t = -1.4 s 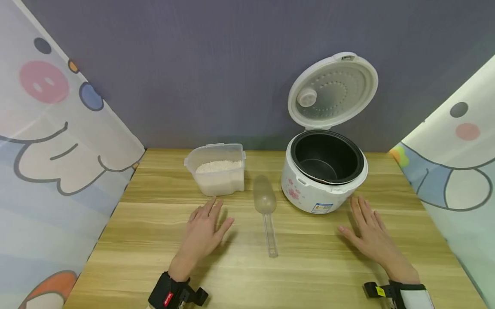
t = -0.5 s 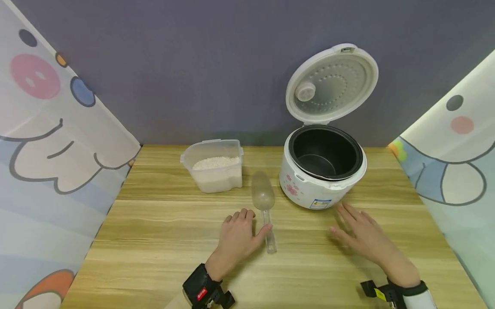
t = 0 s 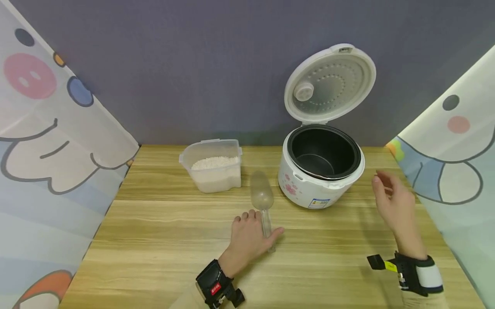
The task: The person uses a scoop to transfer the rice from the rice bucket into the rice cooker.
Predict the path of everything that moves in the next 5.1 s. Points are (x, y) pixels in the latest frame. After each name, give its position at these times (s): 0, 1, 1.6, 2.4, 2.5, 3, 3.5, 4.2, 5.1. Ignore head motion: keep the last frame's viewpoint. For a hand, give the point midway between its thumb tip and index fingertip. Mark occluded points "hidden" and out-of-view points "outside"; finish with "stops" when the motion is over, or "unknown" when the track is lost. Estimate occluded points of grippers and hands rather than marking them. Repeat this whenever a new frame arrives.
clear plastic scoop: (263, 201) (263, 200) (265, 200) (257, 196) (256, 196) (247, 190) (249, 198) (223, 168) (179, 149)
left hand: (269, 227) (265, 235) (250, 229) (238, 217) (239, 215) (234, 212) (232, 214) (194, 181) (147, 139)
right hand: (381, 176) (365, 150) stops

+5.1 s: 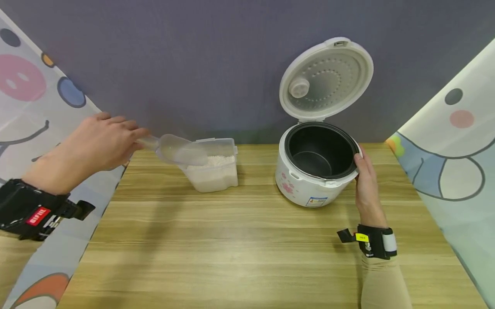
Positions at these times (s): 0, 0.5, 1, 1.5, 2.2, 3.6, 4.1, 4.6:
clear plastic scoop: (172, 149) (184, 153) (192, 160) (194, 160) (192, 159) (196, 147) (226, 138) (257, 130)
left hand: (138, 139) (161, 144) (174, 150) (174, 156) (166, 158) (167, 150) (197, 135) (231, 121)

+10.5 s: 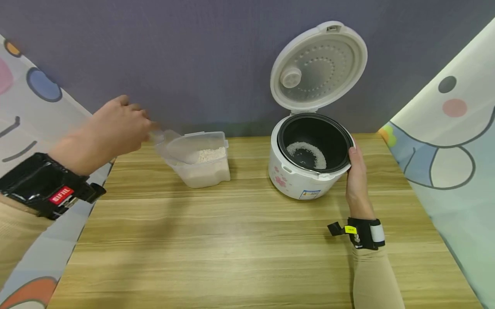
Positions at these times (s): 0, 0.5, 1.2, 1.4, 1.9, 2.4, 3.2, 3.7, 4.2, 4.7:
clear plastic scoop: (169, 146) (179, 153) (182, 154) (183, 154) (181, 155) (180, 153) (181, 150) (178, 149) (178, 143) (207, 129)
left hand: (142, 134) (159, 140) (160, 149) (160, 150) (156, 151) (151, 151) (150, 157) (150, 158) (151, 151) (178, 136)

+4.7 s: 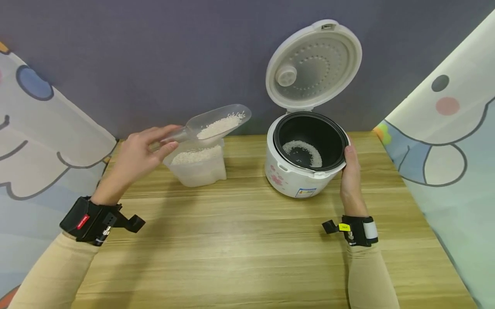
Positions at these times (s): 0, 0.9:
clear plastic scoop: (203, 128) (267, 116)
left hand: (173, 135) (242, 114)

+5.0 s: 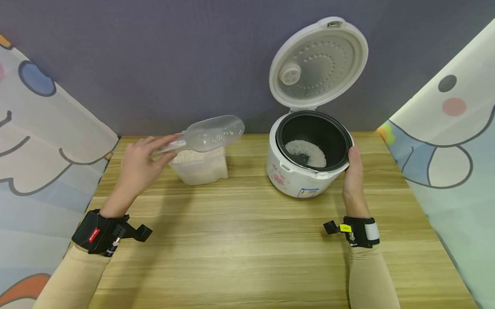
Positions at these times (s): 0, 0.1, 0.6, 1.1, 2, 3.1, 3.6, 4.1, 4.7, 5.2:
clear plastic scoop: (200, 136) (193, 138) (166, 144) (163, 143) (176, 150) (179, 152) (181, 152) (179, 150) (178, 147) (175, 146)
left hand: (171, 145) (164, 147) (133, 149) (126, 138) (159, 140) (156, 147) (154, 148) (150, 150) (148, 154) (146, 154)

